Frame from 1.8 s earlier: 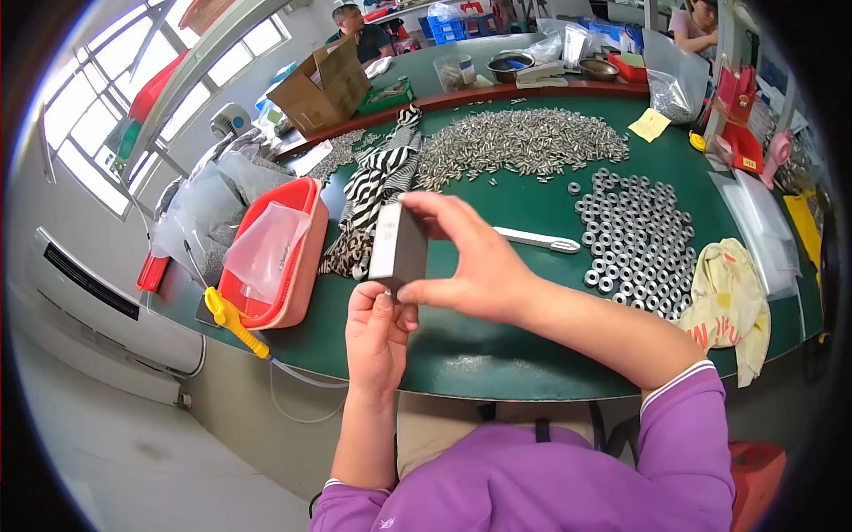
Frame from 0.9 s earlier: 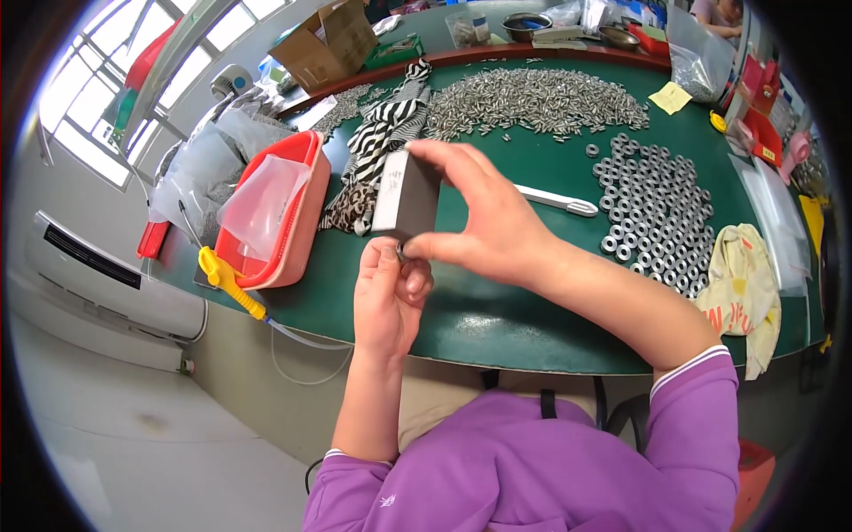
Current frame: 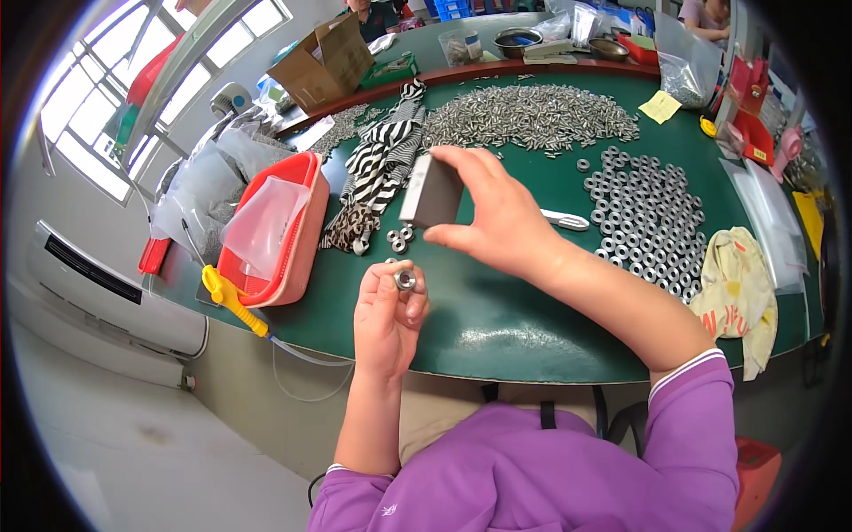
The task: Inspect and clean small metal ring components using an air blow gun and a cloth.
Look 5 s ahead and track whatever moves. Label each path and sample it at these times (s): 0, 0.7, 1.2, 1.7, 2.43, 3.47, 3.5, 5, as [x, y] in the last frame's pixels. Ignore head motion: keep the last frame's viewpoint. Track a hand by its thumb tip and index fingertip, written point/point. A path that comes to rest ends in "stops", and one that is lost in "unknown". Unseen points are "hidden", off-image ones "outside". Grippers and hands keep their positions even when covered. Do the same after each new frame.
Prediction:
dark gray sanding block: [431, 192] [468, 268] [461, 269] [443, 257] [407, 242] hidden hidden [389, 289]
small metal ring: [405, 279] [348, 270] [352, 272] [360, 278] [380, 290] [372, 292] [373, 292] [380, 297]
left hand: [386, 276]/[403, 265] [338, 282]/[345, 262] [334, 275]/[342, 260] [347, 289]/[353, 271] [368, 297]/[381, 277] [367, 300]/[366, 278] [368, 300]/[367, 277] [388, 306]/[371, 290]
right hand: [439, 233]/[441, 150] [482, 294]/[456, 227] [473, 292]/[444, 229] [457, 282]/[431, 226] [430, 278]/[402, 217] unknown

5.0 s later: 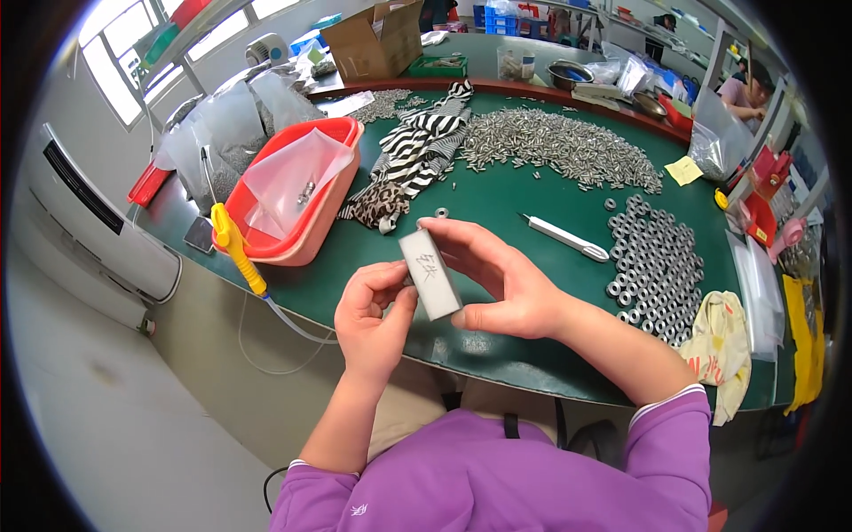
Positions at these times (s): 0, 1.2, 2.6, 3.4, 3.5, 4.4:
dark gray sanding block: [431, 274] [440, 244] [435, 244] [446, 229] [446, 234] [466, 251]
small metal ring: [407, 281] [420, 298] [411, 296] [420, 290] [419, 293] [402, 288]
left hand: [412, 292]/[402, 271] [425, 307]/[411, 289] [417, 309]/[380, 278] [422, 304]/[385, 268] [420, 308]/[384, 270] [401, 297]/[371, 262]
right hand: [457, 323]/[432, 220] [445, 294]/[450, 194] [437, 293]/[453, 200] [443, 270]/[463, 189] [446, 277]/[463, 190] [475, 278]/[473, 212]

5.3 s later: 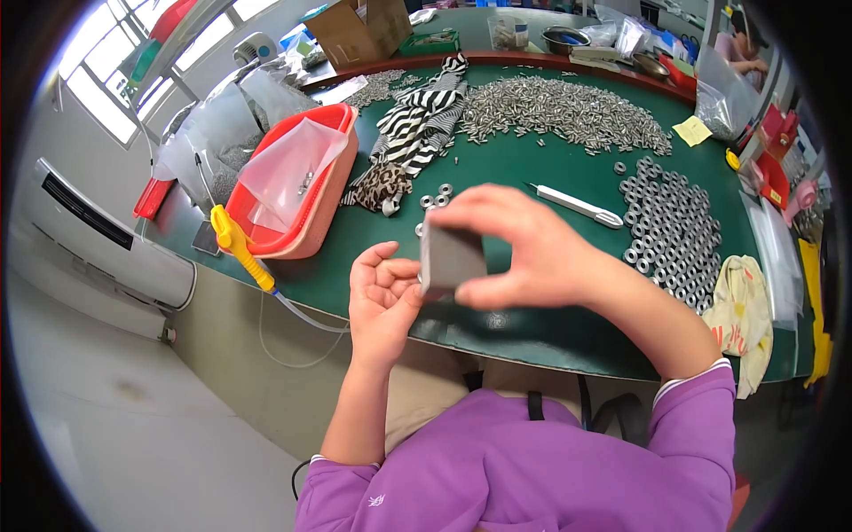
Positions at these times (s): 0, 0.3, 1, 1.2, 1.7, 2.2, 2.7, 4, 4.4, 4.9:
dark gray sanding block: [451, 259] [488, 231] stops
small metal ring: [421, 279] [364, 282] [239, 323] [233, 331] [217, 351] [228, 345] [231, 346] [238, 345] [237, 340] [241, 338]
yellow air blow gun: [237, 245] [237, 245] [247, 228] [237, 216] [298, 367] [305, 360] stops
left hand: [424, 282]/[392, 243] [358, 291]/[354, 252] [230, 330]/[233, 318] [224, 338]/[226, 324] [207, 357]/[212, 342] [219, 350]/[220, 336] [236, 345]/[204, 342] [235, 349]/[233, 338] [227, 347]/[230, 333] [229, 344]/[239, 336]
right hand: [477, 287]/[444, 214] [502, 257]/[483, 201] [244, 263]/[263, 221] [227, 231]/[243, 214] [315, 387]/[322, 363] [319, 378]/[331, 358] stops

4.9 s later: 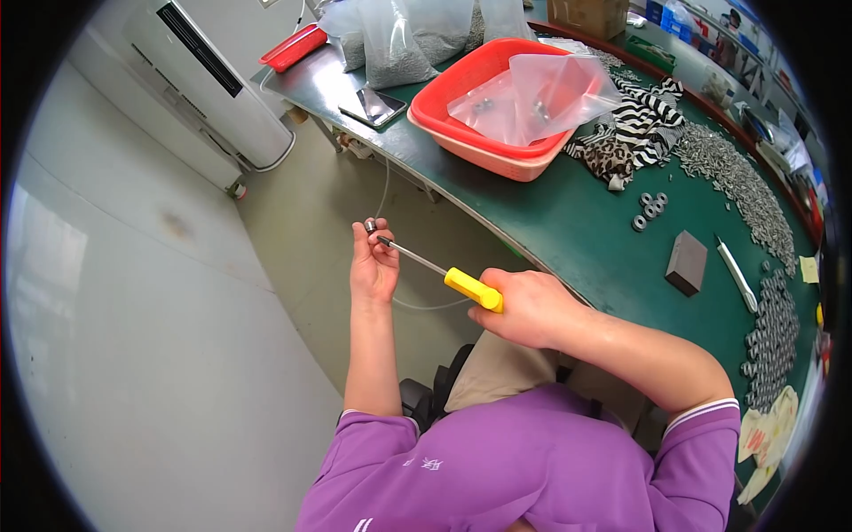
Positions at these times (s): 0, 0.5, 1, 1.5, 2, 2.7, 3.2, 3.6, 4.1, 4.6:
small metal ring: [370, 225] [382, 224] [386, 221] [456, 222] [559, 174] hidden hidden hidden hidden hidden
yellow air blow gun: [474, 290] [485, 166] [445, 111] [471, 124] stops
leopard-print cloth: [604, 160] [604, 160] [604, 160] [604, 160] [614, 127] [611, 157] [625, 161] [578, 189] [602, 153] [611, 149]
left hand: [352, 225]/[370, 222] [369, 226]/[373, 213] [379, 227]/[379, 210] [445, 229]/[453, 206] [548, 172]/[555, 159] [599, 185]/[596, 164] [539, 149]/[549, 135] [550, 164]/[574, 159] [591, 177]/[607, 170] [585, 181]/[601, 176]
right hand: [478, 315]/[492, 297] [463, 197]/[479, 175] [423, 136]/[457, 114] [650, 95]/[651, 72] [617, 120]/[617, 107] [613, 144]/[611, 139] [577, 180]/[571, 129] [579, 202]/[573, 168] [595, 165]/[602, 154] [604, 167]/[611, 151]

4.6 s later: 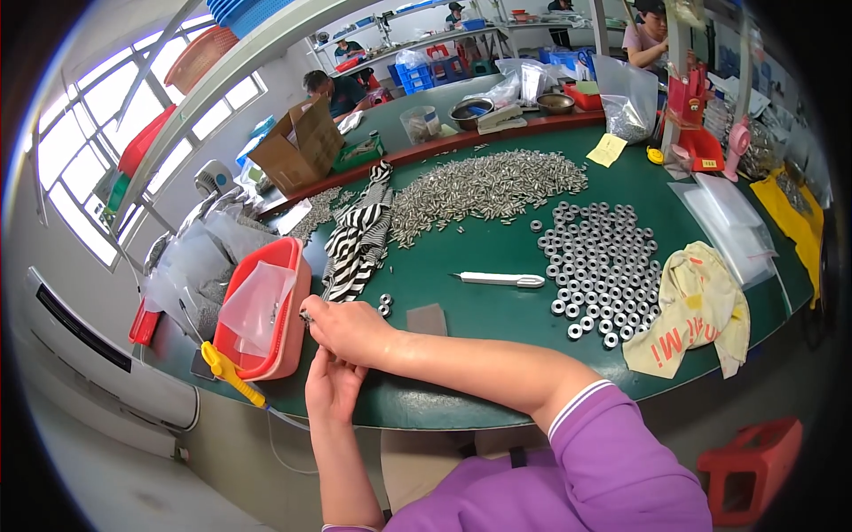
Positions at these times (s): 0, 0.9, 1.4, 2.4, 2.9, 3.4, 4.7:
leopard-print cloth: [306, 318] [316, 333] [326, 329] [324, 326] [321, 339] [320, 321] [307, 334]
left hand: [319, 344]/[332, 327] [293, 348]/[286, 336] [316, 330]/[313, 320] [304, 348]/[293, 332] [298, 348]/[297, 331] [293, 357]/[289, 338] [294, 362]/[297, 350]
right hand: [317, 328]/[316, 312] [329, 302]/[315, 296] [329, 314]/[309, 309] [326, 319]/[321, 303] [308, 340]/[300, 330] [314, 325]/[310, 308] [301, 330]/[299, 321]

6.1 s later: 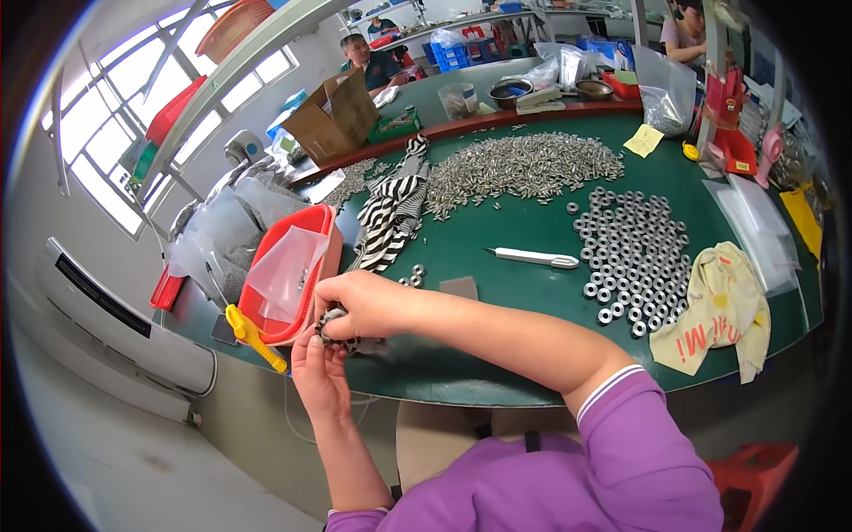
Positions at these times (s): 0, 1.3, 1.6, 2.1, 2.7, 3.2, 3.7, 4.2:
dark gray sanding block: [458, 290] [458, 290] [458, 290] [458, 290] [458, 290] [458, 290] [455, 304] [431, 269]
leopard-print cloth: [338, 332] [365, 274] stops
small metal ring: hidden [400, 310] [400, 310] [400, 310] [359, 331] [353, 338] [371, 324] [383, 307]
left hand: [312, 338]/[313, 325] [296, 281]/[298, 276] [301, 277]/[304, 273] [406, 317]/[389, 305] [357, 337]/[359, 320] [353, 341]/[353, 322] [368, 331]/[372, 320] [379, 316]/[379, 301]
right hand: [331, 331]/[327, 316] [358, 198]/[353, 146] [372, 198]/[363, 158] [424, 268]/[414, 255] [395, 269]/[385, 243] [513, 265]/[506, 243] [479, 320]/[463, 286] [459, 295]/[445, 247]

